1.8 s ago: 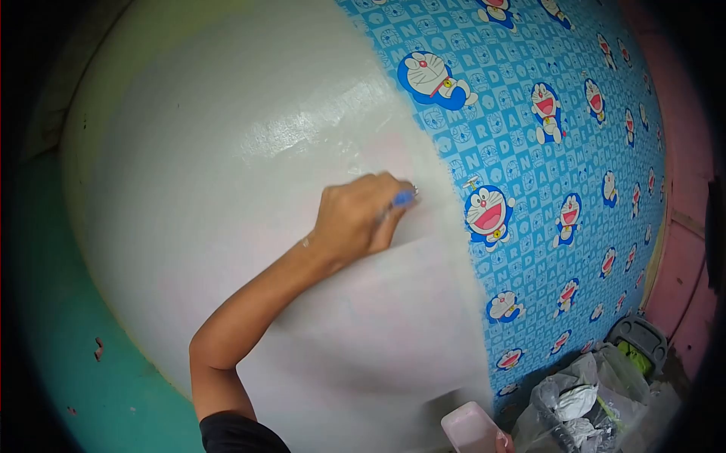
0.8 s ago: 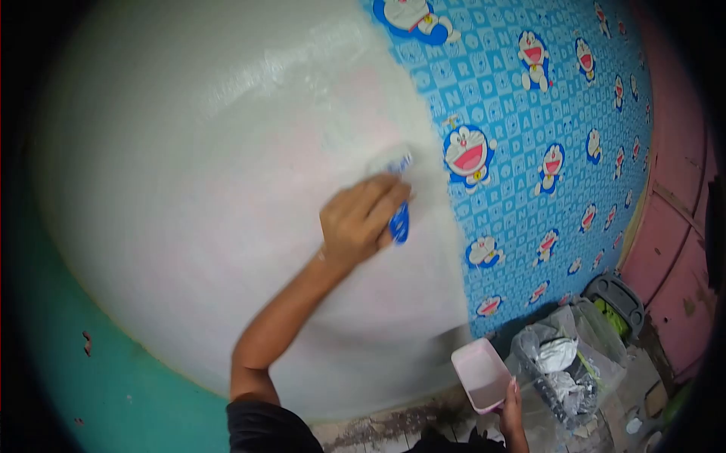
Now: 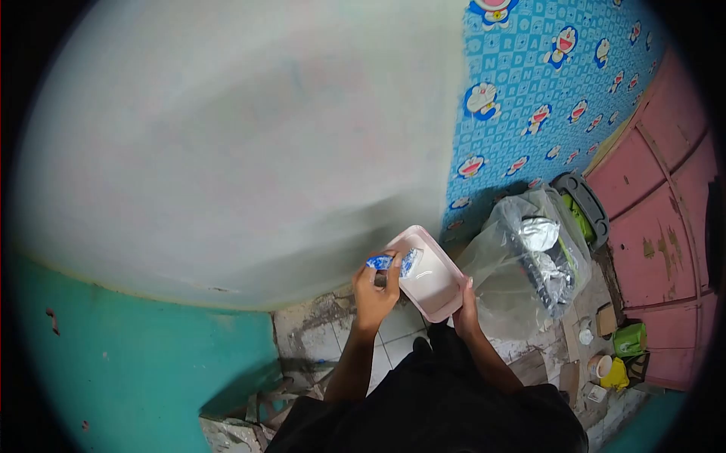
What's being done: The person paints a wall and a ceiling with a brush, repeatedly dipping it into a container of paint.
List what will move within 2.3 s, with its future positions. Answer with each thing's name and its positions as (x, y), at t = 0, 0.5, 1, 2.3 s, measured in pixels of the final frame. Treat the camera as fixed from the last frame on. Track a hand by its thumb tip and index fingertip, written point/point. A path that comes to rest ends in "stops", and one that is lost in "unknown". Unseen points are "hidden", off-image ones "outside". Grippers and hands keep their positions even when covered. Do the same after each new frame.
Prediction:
blue-handled paintbrush: (397, 263) (369, 314) (367, 317) (399, 318)
pink plastic paint container: (429, 275) (402, 317) (402, 328) (438, 313)
left hand: (394, 259)/(393, 257) (368, 305)/(366, 301) (369, 312)/(366, 310) (398, 339)/(400, 337)
right hand: (471, 281)/(452, 269) (441, 320)/(425, 309) (437, 328)/(420, 319) (469, 316)/(457, 310)

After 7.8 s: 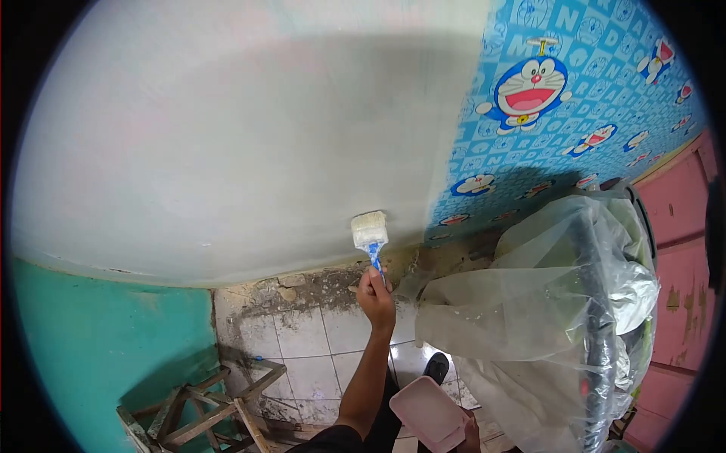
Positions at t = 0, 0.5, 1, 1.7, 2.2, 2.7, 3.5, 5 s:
blue-handled paintbrush: (372, 245) (389, 267) (381, 251) (346, 384) (323, 375) (330, 369) (355, 374) (376, 254)
pink plastic paint container: hidden hidden (434, 410) (408, 372) (390, 371) (385, 377) (413, 371) (417, 384)
left hand: (373, 270)/(386, 272) (388, 273)/(389, 277) (379, 267)/(389, 271) (330, 400)/(331, 384) (314, 373)/(310, 366) (322, 361)/(321, 361) (332, 403)/(341, 396) (374, 264)/(382, 270)

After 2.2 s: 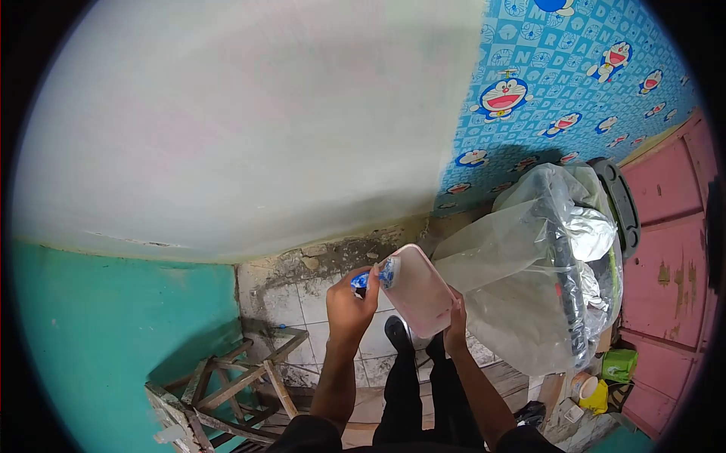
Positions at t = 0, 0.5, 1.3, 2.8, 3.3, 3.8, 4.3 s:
blue-handled paintbrush: (380, 275) (381, 277) (390, 298) (396, 216) (400, 207) (404, 231) (383, 212)
pink plastic paint container: (417, 291) (415, 294) (433, 295) (434, 320) (442, 332) (449, 326) (437, 334)
left hand: (375, 272)/(370, 271) (376, 270)/(373, 273) (373, 322)/(379, 319) (395, 224)/(401, 229) (403, 222)/(407, 223) (405, 236)/(408, 241) (385, 228)/(391, 231)
right hand: (457, 301)/(445, 288) (455, 305)/(442, 288) (468, 307)/(458, 295) (464, 325)/(456, 320) (473, 334)/(463, 329) (471, 328)/(464, 322) (465, 337)/(459, 328)

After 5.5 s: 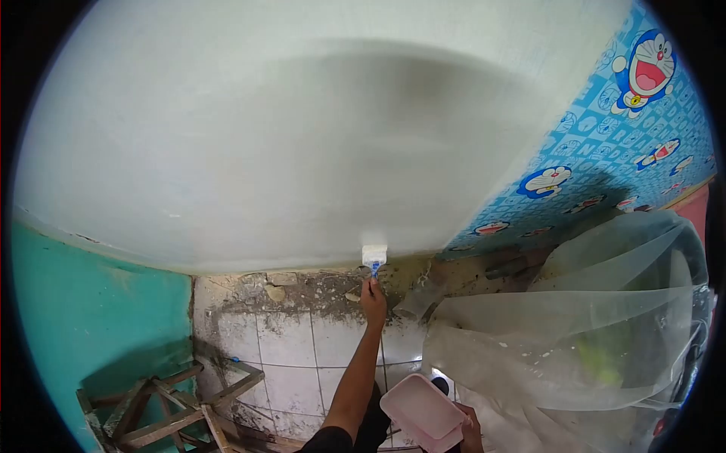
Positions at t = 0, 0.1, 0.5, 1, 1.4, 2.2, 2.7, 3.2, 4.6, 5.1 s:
blue-handled paintbrush: (374, 264) (377, 269) (369, 267) (283, 343) hidden hidden hidden hidden outside (312, 401)
pink plastic paint container: (423, 413) (425, 409) (426, 406) outside outside hidden hidden hidden outside outside
left hand: (372, 280)/(376, 285) (377, 284)/(378, 289) (367, 276)/(374, 284) (275, 407)/(299, 403) unknown
right hand: (462, 421)/(453, 403) (463, 415)/(456, 398) (463, 410)/(451, 393) outside/(479, 440) unknown

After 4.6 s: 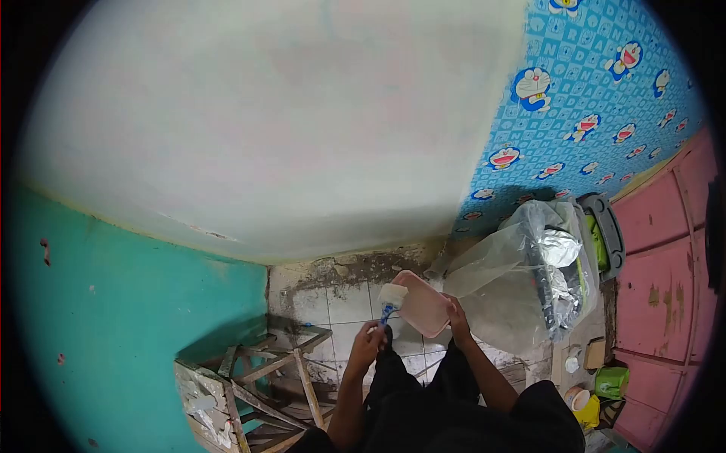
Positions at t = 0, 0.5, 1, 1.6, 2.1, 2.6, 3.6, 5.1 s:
blue-handled paintbrush: (389, 307) (398, 278) (401, 243) (407, 246) (404, 240) (401, 225) (394, 236) (383, 237)
pink plastic paint container: (421, 304) (423, 315) (434, 324) (439, 325) (441, 326) (436, 319) (429, 323) (414, 318)
left hand: (381, 328)/(382, 325) (393, 290)/(398, 295) (402, 250)/(404, 255) (408, 251)/(410, 255) (402, 242)/(406, 248) (403, 238)/(408, 238) (392, 243)/(398, 246) (381, 247)/(387, 247)
right hand: (449, 301)/(440, 295) (443, 317)/(441, 310) (451, 326)/(450, 320) (458, 326)/(454, 323) (457, 327)/(456, 322) (454, 324)/(452, 314) (445, 327)/(445, 320) (430, 320)/(429, 314)

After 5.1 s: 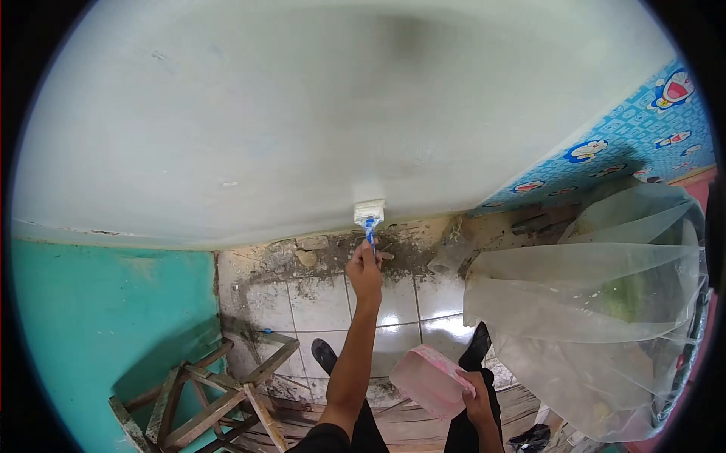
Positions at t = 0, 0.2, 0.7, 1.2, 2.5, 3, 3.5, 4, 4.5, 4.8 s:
blue-handled paintbrush: (370, 222) (358, 227) (385, 237) (357, 226) (324, 230) (360, 235) (339, 231) (347, 233) (352, 235) (327, 238)
pink plastic paint container: (431, 383) (432, 380) (430, 372) (413, 377) (418, 385) (417, 376) (412, 381) (410, 382) (397, 383) (394, 387)
left hand: (366, 244)/(378, 243) (357, 252)/(366, 244) (383, 248)/(386, 252) (350, 244)/(363, 245) (322, 256)/(337, 257) (359, 249)/(360, 248) (337, 249)/(346, 255) (346, 247)/(350, 247) (347, 244)/(350, 253) (329, 257)/(340, 256)
right hand: (461, 389)/(459, 374) (462, 387)/(459, 372) (458, 379)/(456, 367) (446, 382)/(441, 368) (454, 387)/(448, 372) (449, 378)/(443, 364) (444, 382)/(438, 370) (441, 386)/(437, 374) (427, 387)/(424, 376) (425, 391)/(421, 379)

